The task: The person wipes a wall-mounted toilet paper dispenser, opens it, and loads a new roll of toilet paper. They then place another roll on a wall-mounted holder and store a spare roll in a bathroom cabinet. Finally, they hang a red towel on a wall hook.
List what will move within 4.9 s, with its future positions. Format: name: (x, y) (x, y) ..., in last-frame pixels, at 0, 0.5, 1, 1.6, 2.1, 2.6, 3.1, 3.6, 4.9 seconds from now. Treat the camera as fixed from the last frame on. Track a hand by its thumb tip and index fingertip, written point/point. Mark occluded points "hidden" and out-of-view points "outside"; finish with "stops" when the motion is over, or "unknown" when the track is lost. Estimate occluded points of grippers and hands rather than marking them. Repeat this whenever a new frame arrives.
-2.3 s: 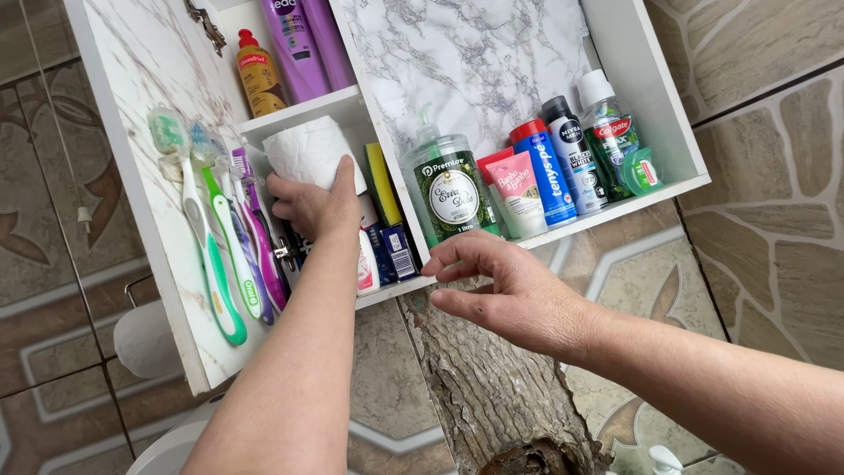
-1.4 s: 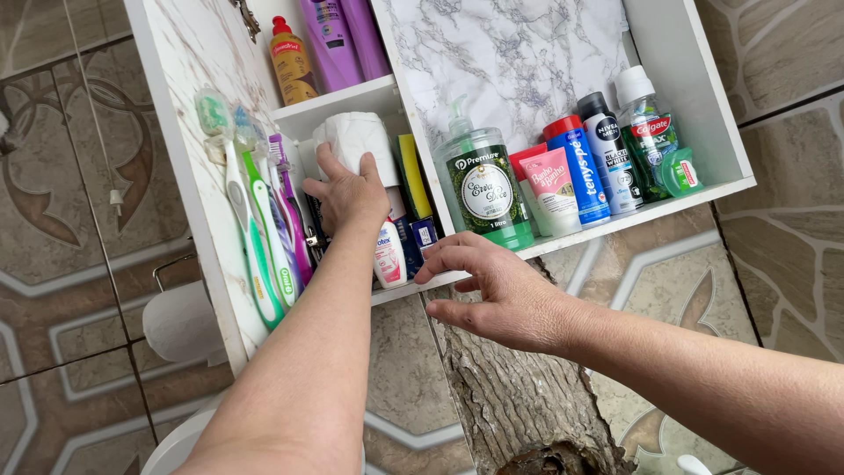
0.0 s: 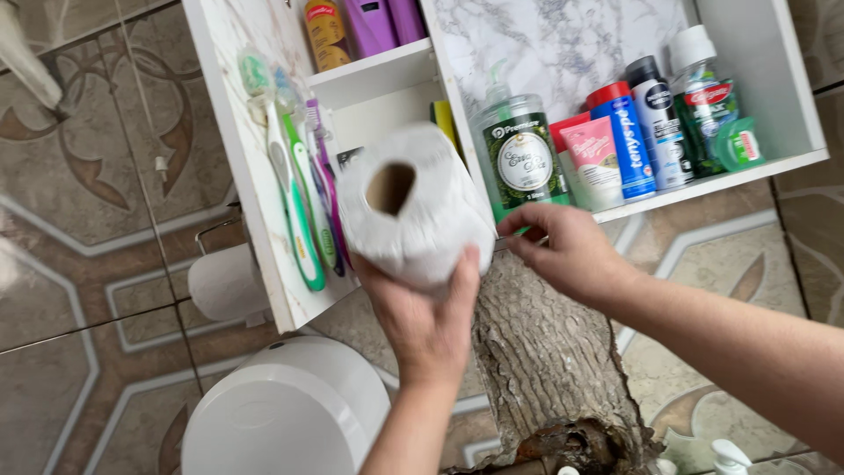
white toilet paper roll: (413, 208) (408, 296) (401, 314) (392, 315) (388, 320) (407, 303) (401, 224) (404, 211) (434, 210)
white Protex bottle with red cap: hidden (404, 198) (396, 213) (420, 194) (422, 195) (434, 158) (567, 66) (696, 126) (578, 172)
blue and white Mili box: (361, 220) (361, 220) (361, 220) (361, 220) (357, 222) (327, 175) (410, 43) (666, 39) (551, 174)
left hand: (471, 261)/(355, 228) (458, 334)/(358, 286) (452, 351)/(356, 299) (446, 353)/(351, 299) (443, 356)/(347, 302) (460, 339)/(362, 292) (452, 249)/(347, 238) (439, 225)/(351, 225) (470, 215)/(433, 195)
right hand: (507, 243)/(504, 231) (402, 216)/(402, 178) (379, 221)/(386, 191) (378, 182)/(389, 163) (387, 190)/(386, 164) (379, 133)/(356, 112) (474, 12)/outside (597, 75)/(573, 8) (494, 153)/(461, 105)

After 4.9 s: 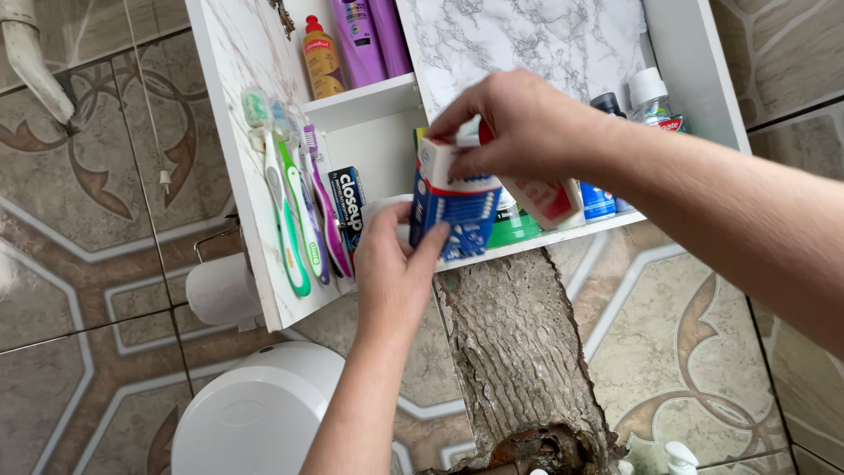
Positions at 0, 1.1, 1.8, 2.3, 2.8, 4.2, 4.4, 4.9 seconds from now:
white Protex bottle with red cap: (537, 191) (628, 255) (644, 282) (633, 296) (630, 303) (374, 150) (352, 67) (347, 49)
blue and white Mili box: (454, 201) (379, 153) (390, 153) (389, 153) (390, 156) (356, 154) stops
left hand: (446, 226)/(415, 208) (364, 169)/(356, 176) (365, 184)/(342, 161) (387, 187)/(360, 149) (400, 190)/(361, 154) (384, 184)/(397, 190) (390, 169)/(397, 181) (395, 180)/(397, 177)
right hand: (466, 174)/(439, 133) (534, 230)/(525, 188) (553, 252)/(535, 213) (536, 266)/(523, 233) (533, 273)/(520, 239) (379, 154)/(377, 159) (354, 72)/(365, 62) (345, 51)/(365, 36)

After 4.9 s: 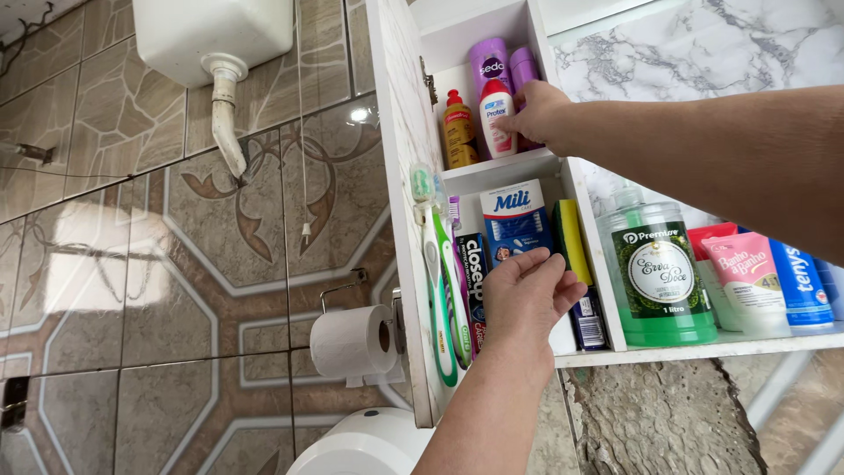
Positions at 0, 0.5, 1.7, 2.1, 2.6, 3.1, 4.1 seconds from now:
left hand: (558, 259)/(554, 254) (571, 293)/(554, 284) (589, 335)/(570, 324) (612, 341)/(590, 331) (609, 371)/(590, 360) (632, 427)/(604, 404) (421, 391)/(461, 410)
right hand: (496, 121)/(515, 106) (499, 138)/(524, 128) (504, 154)/(525, 127) (536, 197)/(551, 157) (576, 200)/(578, 164) (700, 465)/(691, 448) outside

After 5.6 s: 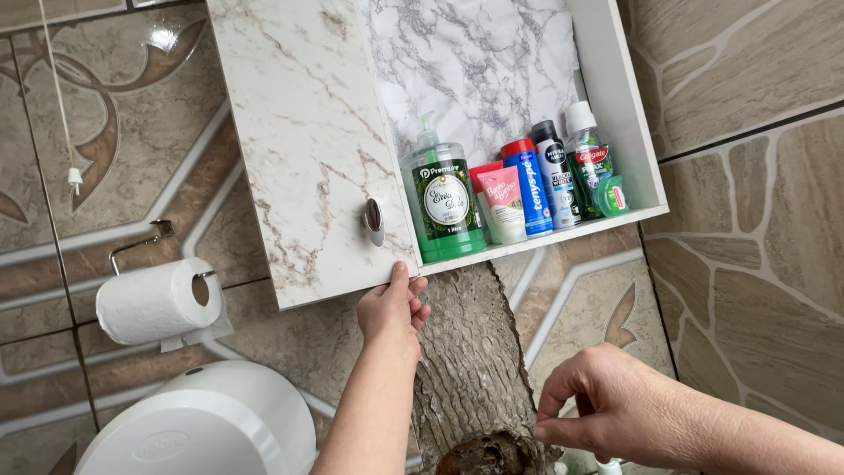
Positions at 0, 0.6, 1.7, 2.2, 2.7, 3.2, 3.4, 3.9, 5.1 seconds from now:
marble-patterned cabinet door: (310, 119) (318, 152) (322, 280) stops
left hand: (401, 265)/(414, 277) (402, 265)/(417, 280) outside unknown
right hand: (542, 437)/(554, 444) (534, 467)/(544, 469) outside unknown

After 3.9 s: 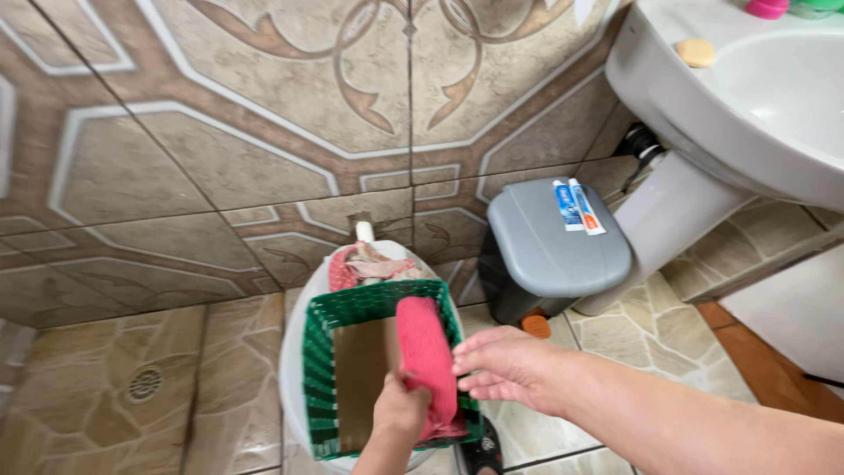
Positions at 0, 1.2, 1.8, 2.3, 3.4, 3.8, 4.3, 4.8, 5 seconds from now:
red towel: (426, 363) (519, 190) (488, 80) outside (409, 27) (390, 117) (360, 130) outside outside
left hand: (423, 390)/(413, 375) (331, 103)/(245, 46) outside outside outside outside unknown
right hand: (455, 355)/(454, 353) (585, 221)/outside unknown

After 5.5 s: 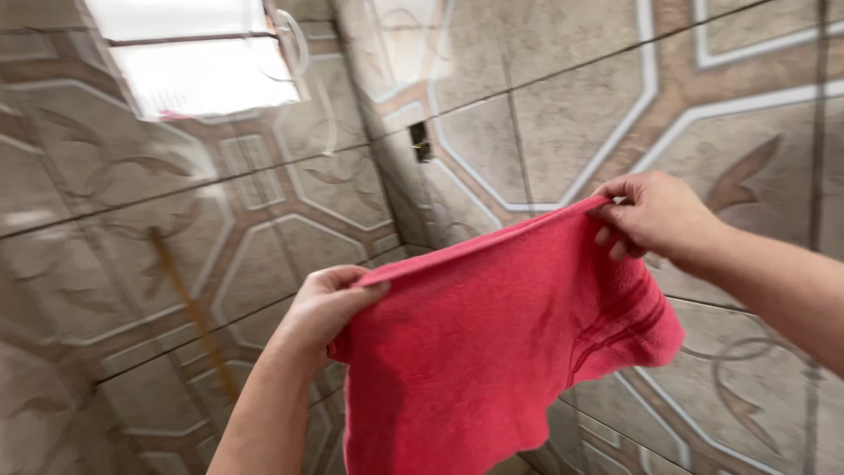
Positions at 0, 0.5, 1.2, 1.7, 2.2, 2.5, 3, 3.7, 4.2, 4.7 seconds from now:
red towel: (488, 336) (667, 460) hidden hidden hidden hidden hidden hidden hidden hidden
left hand: (377, 289)/(379, 288) (580, 327)/(575, 327) unknown

